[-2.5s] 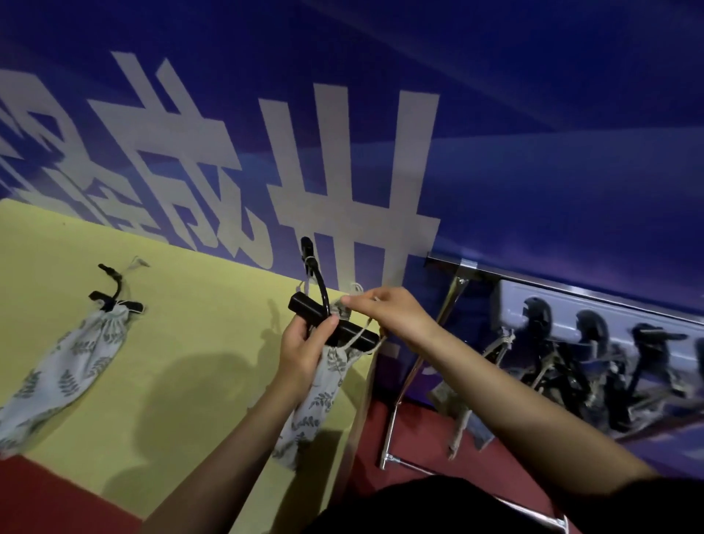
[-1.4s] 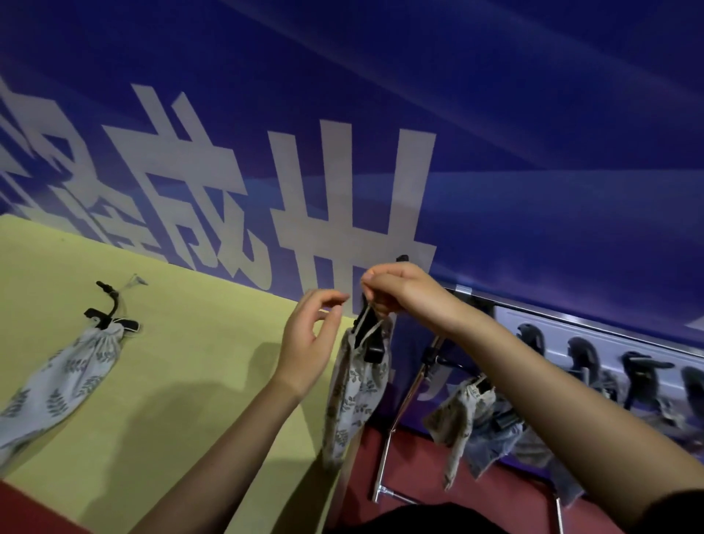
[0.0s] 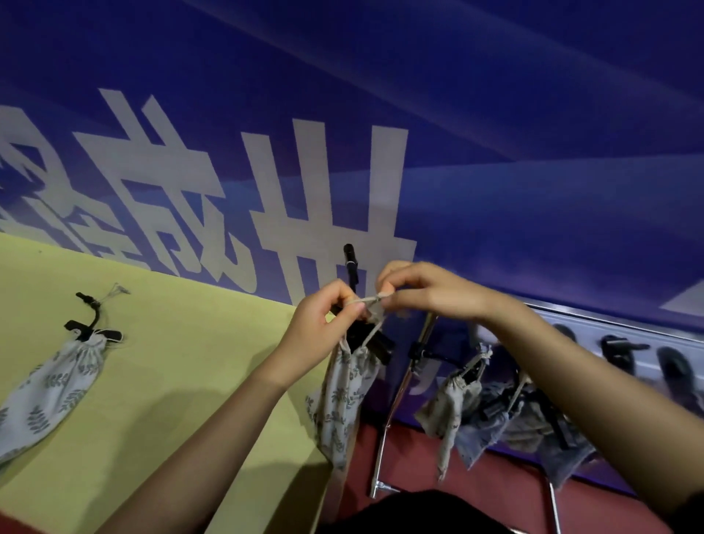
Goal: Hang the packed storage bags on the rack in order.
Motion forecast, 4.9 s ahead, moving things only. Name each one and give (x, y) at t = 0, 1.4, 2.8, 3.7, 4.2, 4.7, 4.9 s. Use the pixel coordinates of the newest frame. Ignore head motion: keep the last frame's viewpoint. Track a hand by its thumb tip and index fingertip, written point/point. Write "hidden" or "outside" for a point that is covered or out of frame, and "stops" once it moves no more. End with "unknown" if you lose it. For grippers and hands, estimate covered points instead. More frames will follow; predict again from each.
leaf-print drawstring bag with black stand: (345, 391) (632, 530) outside (661, 451) (670, 463) hidden hidden
left hand: (363, 301)/(352, 314) (635, 464)/(656, 485) outside (687, 400)/outside (553, 300)/(571, 321) (220, 311)/(235, 310) (109, 353)/(121, 352)
right hand: (377, 302)/(384, 313) (649, 456)/(669, 477) outside outside (651, 335)/(638, 336) (291, 290)/(281, 298) (200, 318)/(189, 326)

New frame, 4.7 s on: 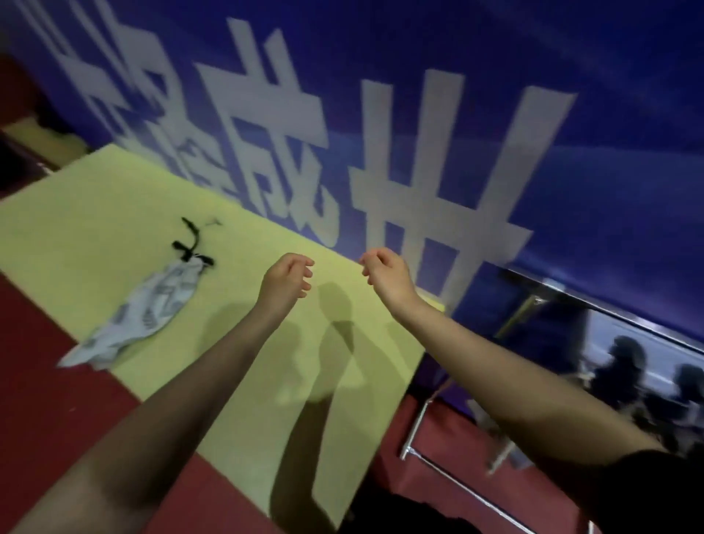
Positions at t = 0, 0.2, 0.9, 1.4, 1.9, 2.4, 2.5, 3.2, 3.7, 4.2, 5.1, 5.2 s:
leaf-print drawstring bag with black stand: (148, 305) (148, 305) (161, 304) (195, 289) (208, 285) (245, 326) (252, 329) (247, 348) (280, 346) (282, 362) (294, 362) (302, 358)
left hand: (302, 265)/(316, 266) (203, 283)/(212, 284) (168, 292)/(159, 296) (195, 244)/(206, 241) (197, 234)/(201, 246) (198, 256)/(208, 286) (204, 258)/(217, 286) (246, 253)/(255, 272) (273, 266)/(270, 279) (280, 293)/(291, 273) (283, 311)/(284, 334) (283, 301)/(291, 312)
right hand: (372, 257)/(362, 265) (281, 267)/(271, 272) (194, 269)/(189, 277) (212, 232)/(209, 243) (209, 228)/(205, 224) (254, 236)/(243, 249) (258, 232)/(248, 247) (302, 204)/(288, 212) (292, 278)/(283, 278) (282, 277)/(294, 290) (296, 249)/(301, 266) (293, 247)/(302, 265)

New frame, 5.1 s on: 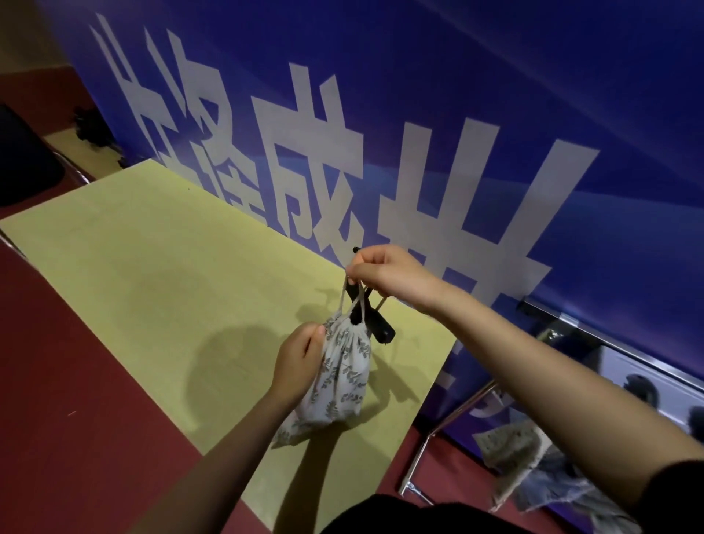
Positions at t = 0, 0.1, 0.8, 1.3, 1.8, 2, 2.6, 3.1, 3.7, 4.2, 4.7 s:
leaf-print drawstring bag with black stand: (338, 372) (346, 368) (425, 383) (459, 392) (400, 379) (369, 396) (351, 412) (576, 478) outside outside outside
left hand: (322, 325)/(320, 346) (323, 315)/(329, 326) (409, 280)/(421, 289) (440, 310)/(423, 329) (380, 287)/(373, 311) (367, 282)/(358, 306) (385, 308)/(377, 329) (585, 379)/(569, 386) outside outside outside
right hand: (346, 267)/(350, 283) (346, 264)/(352, 281) (465, 263)/(438, 252) (475, 296)/(503, 297) (426, 260)/(440, 264) (397, 272)/(398, 235) (390, 324)/(383, 290) (595, 363)/(589, 347) outside outside outside

